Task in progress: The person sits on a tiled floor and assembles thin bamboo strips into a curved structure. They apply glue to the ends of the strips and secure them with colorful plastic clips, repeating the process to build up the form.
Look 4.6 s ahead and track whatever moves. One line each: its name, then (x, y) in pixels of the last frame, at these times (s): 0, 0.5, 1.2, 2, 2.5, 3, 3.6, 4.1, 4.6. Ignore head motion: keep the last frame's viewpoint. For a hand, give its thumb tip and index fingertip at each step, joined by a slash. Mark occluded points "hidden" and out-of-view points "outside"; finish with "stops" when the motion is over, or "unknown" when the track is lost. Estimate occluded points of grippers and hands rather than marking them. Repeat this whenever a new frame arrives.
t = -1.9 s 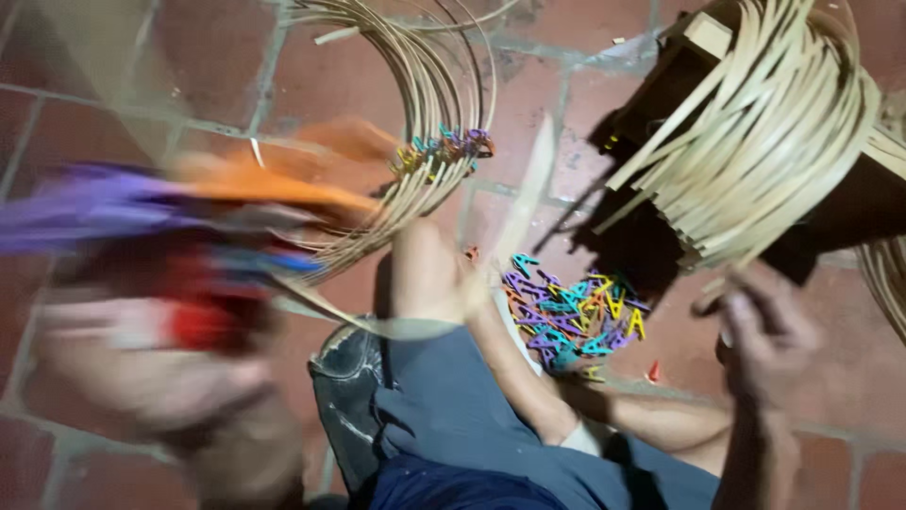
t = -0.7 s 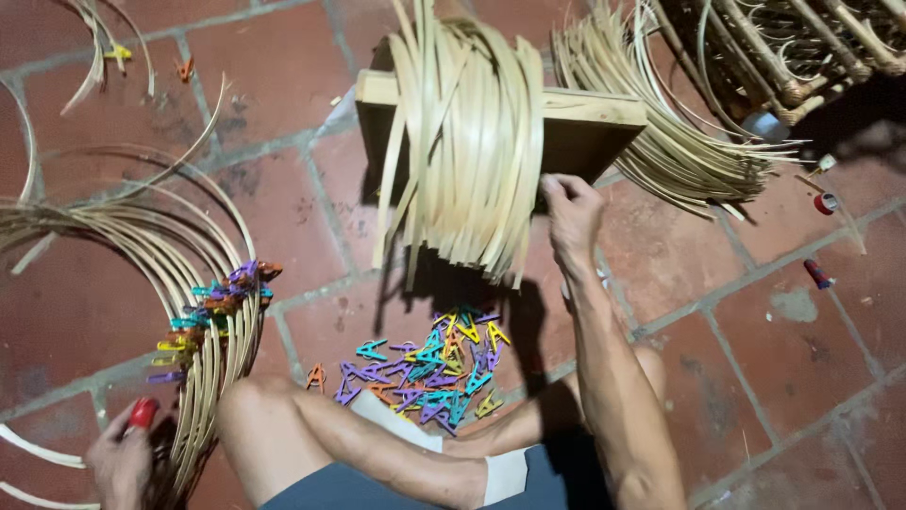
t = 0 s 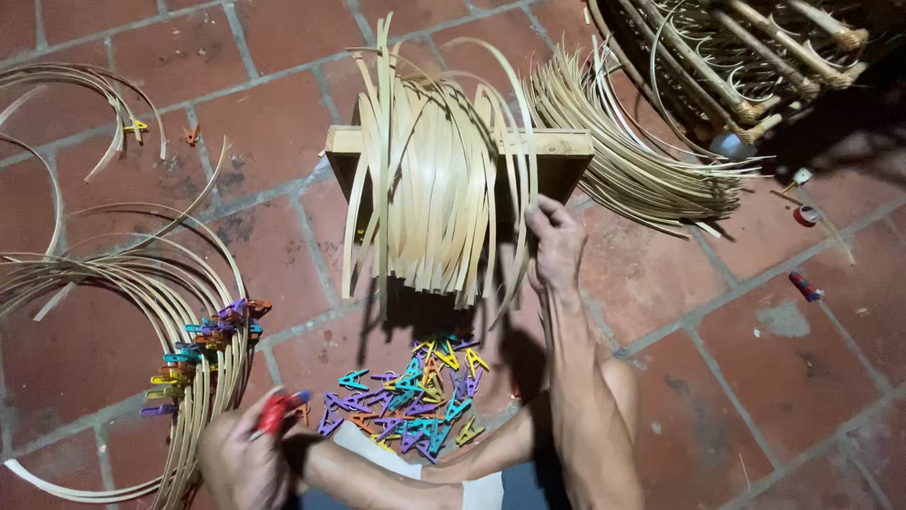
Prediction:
pair of thin bamboo strips: (529, 198) (388, 374) (355, 367) (326, 386) (341, 384) (370, 391) (383, 410) (398, 402) (377, 389)
left hand: (280, 406)/(281, 388) (267, 203)/(293, 198) (265, 496)/(260, 437) (344, 478)/(320, 427) (359, 462)/(332, 418) (359, 475)/(350, 431) (404, 501)/(383, 437) (419, 497)/(404, 441) (407, 491)/(391, 433)
right hand: (527, 207)/(526, 196) (461, 427)/(461, 420) (335, 190)/(332, 193) (299, 244)/(304, 249) (334, 230)/(335, 239) (384, 423)/(380, 374) (405, 452)/(386, 399) (547, 304)/(572, 289) (545, 300)/(564, 278)

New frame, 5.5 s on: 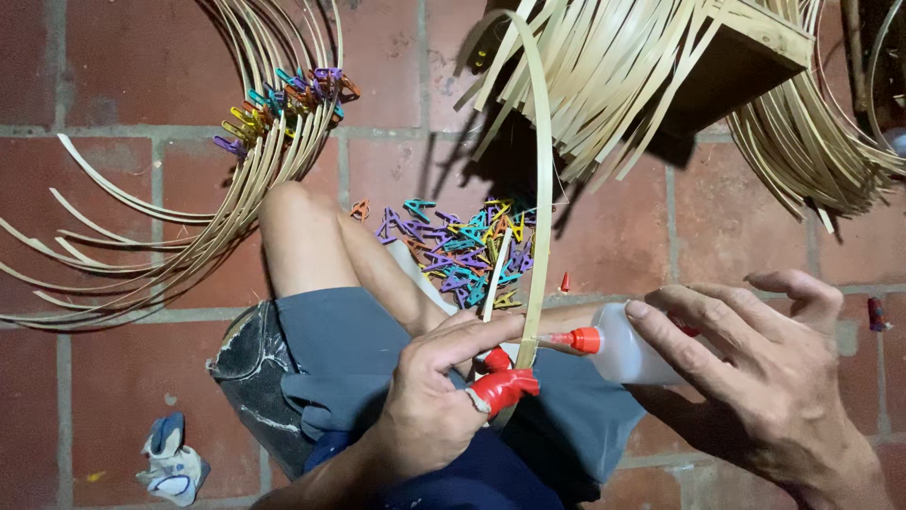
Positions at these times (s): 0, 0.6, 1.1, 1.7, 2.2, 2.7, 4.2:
white glue bottle with red nozzle: (637, 343) (655, 323) (649, 235) (640, 235) stops
pair of thin bamboo strips: (537, 290) (538, 290) (484, 276) (509, 290) (550, 305) (551, 310) (578, 231)
yellow plastic clip: hidden hidden hidden hidden (564, 377) (560, 382) (576, 410)
left hand: (523, 385)/(525, 319) (526, 388)/(526, 322) (472, 378)/(477, 314) (494, 395)/(500, 335) (523, 412)/(527, 360) (521, 414)/(522, 365) (503, 418)/(510, 392)
right hand: (632, 383)/(628, 304) (642, 376)/(653, 288) (624, 244)/(655, 228) (536, 253)/(549, 246) (601, 394)/(588, 371) (609, 391)/(598, 359) (449, 384)/(381, 314)

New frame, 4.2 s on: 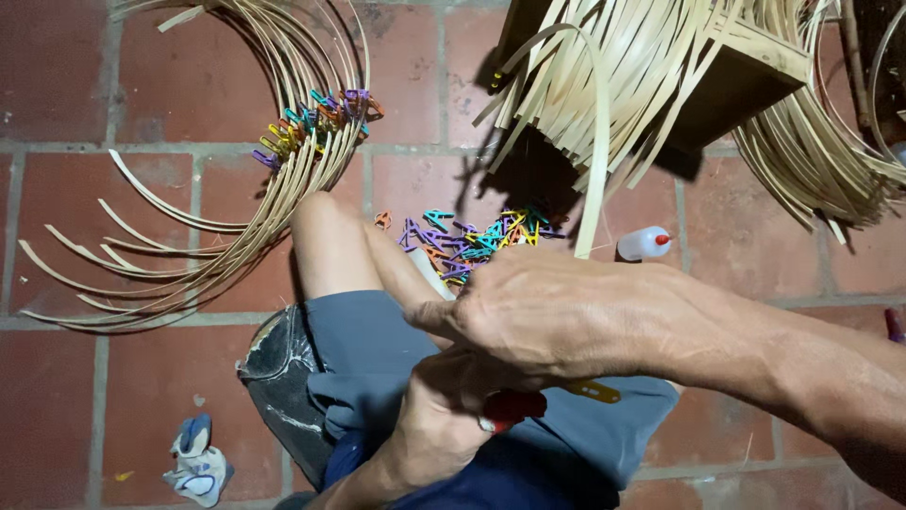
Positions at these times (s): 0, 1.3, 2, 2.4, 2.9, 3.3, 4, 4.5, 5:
pair of thin bamboo strips: (589, 227) (250, 201) (287, 202) stops
pair of thin bamboo strips: hidden hidden (669, 119) (669, 119) (678, 101) (706, 87) (450, 252) (529, 219) (520, 211)
purple plastic clip: hidden (247, 172) (297, 196) stops
left hand: (524, 400)/(530, 375) (241, 215)/(248, 202) (232, 184)/(251, 185) (205, 189)/(211, 192) (240, 200)/(227, 186) (331, 203)/(324, 181) outside (451, 318)/(466, 265) (455, 329)/(470, 263)
right hand: (477, 360)/(415, 299) (577, 308)/(581, 299) (668, 153)/(667, 154) (662, 135)/(666, 132) (657, 98)/(653, 100) (699, 108)/(695, 101) (506, 295)/(512, 290) (580, 86)/(573, 84) (581, 75)/(575, 78)

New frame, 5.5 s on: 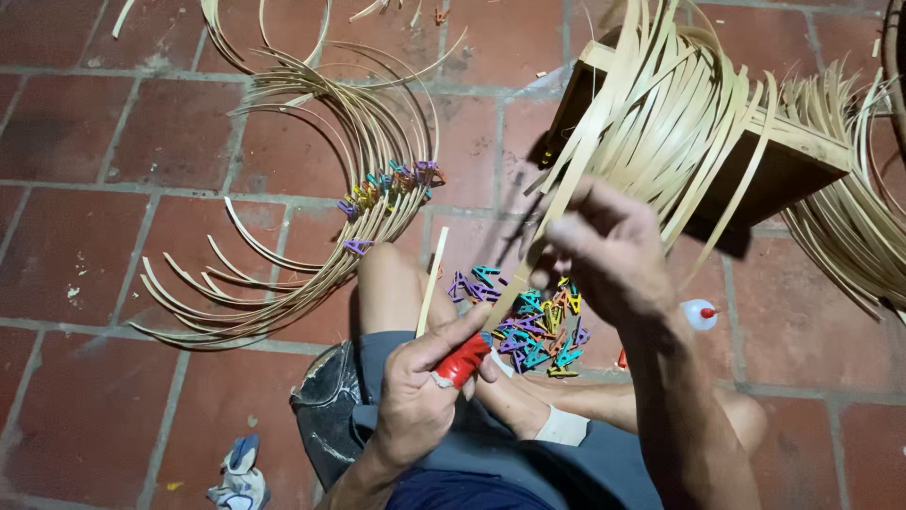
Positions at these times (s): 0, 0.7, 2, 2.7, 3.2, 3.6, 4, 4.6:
white glue bottle with red nozzle: (697, 315) (697, 315) (697, 315) (656, 325) (612, 339) (606, 331) (612, 330) (682, 333)
pair of thin bamboo strips: (524, 272) (539, 274) (501, 296) (503, 292) (530, 300) (531, 301) (529, 302) (494, 308)
left hand: (465, 368)/(485, 310) (497, 345)/(504, 306) (493, 373)/(496, 317) (501, 380)/(496, 316) (521, 384)/(515, 318) (525, 385)/(516, 317) (523, 383)/(517, 318) (486, 388)/(488, 331)
right hand: (556, 221)/(546, 200) (542, 275)/(549, 247) (663, 337)/(703, 339) (630, 352)/(678, 296) (600, 366)/(620, 305) (610, 365)/(605, 291) (611, 361)/(612, 286) (674, 335)/(709, 325)

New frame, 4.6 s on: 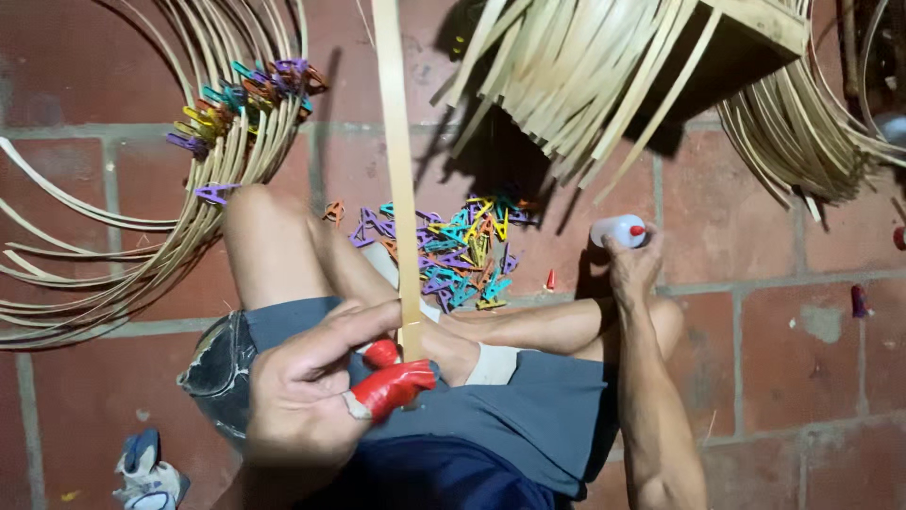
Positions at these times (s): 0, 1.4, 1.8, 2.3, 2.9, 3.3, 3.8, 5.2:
pair of thin bamboo strips: (408, 276) (493, 341) (450, 334) (457, 319) (513, 275) (555, 275) (364, 331) (385, 315)
purple plastic clip: hidden (510, 387) (490, 365) (501, 356) (519, 389) (486, 378) (445, 364) (455, 361)
teal plastic clip: hidden hidden hidden hidden (514, 325) hidden hidden (367, 140)
left hand: (407, 388)/(403, 311) (458, 426)/(464, 367) (431, 414)/(437, 350) (455, 403)/(446, 341) (472, 428)/(472, 385) (462, 437)/(465, 412) (359, 414)/(378, 379) (394, 410)/(390, 377)
right hand: (609, 236)/(644, 222) (541, 422)/(511, 351) (558, 269)/(548, 256) (509, 255)/(513, 262) (557, 413)/(436, 304) (472, 404)/(315, 304) (651, 183)/(640, 157) (500, 257)/(516, 261)

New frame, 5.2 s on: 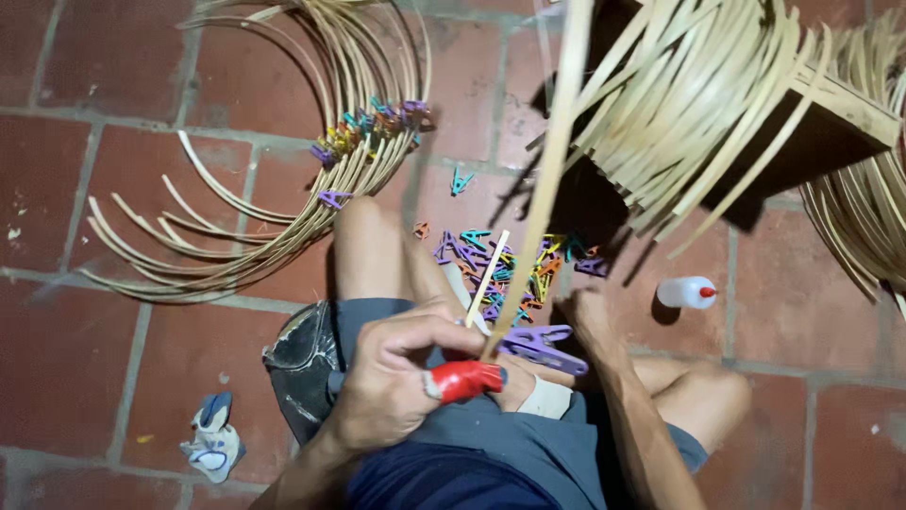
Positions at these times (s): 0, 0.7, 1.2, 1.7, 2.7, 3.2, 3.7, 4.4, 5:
pair of thin bamboo strips: (520, 276) (648, 265) (336, 262) (139, 61) (311, 182) (329, 172) (329, 172) (329, 172) hidden
pair of thin bamboo strips: hidden hidden hidden hidden hidden hidden (581, 95) (535, 269) (552, 340)
purple plastic clip: (542, 348) (495, 306) (457, 272) (183, 45) hidden hidden hidden hidden hidden
yellow plastic clip: hidden hidden (297, 269) (130, 40) (318, 159) (309, 157) (309, 157) (309, 157) hidden
left hand: (486, 381)/(485, 353) (532, 417)/(538, 387) (356, 329)/(378, 282) (148, 87)/(155, 81) (309, 186)/(318, 179) (393, 157)/(399, 151) (556, 125)/(562, 124) (471, 146)/(492, 149) (271, 166)/(344, 131)
right hand: (562, 296)/(577, 302) (490, 393)/(475, 352) (687, 253)/(686, 222) (573, 328)/(575, 318) (341, 204)/(342, 191) (511, 292)/(522, 270) (564, 219)/(559, 215) (539, 301)/(534, 296) (575, 300)/(580, 297)

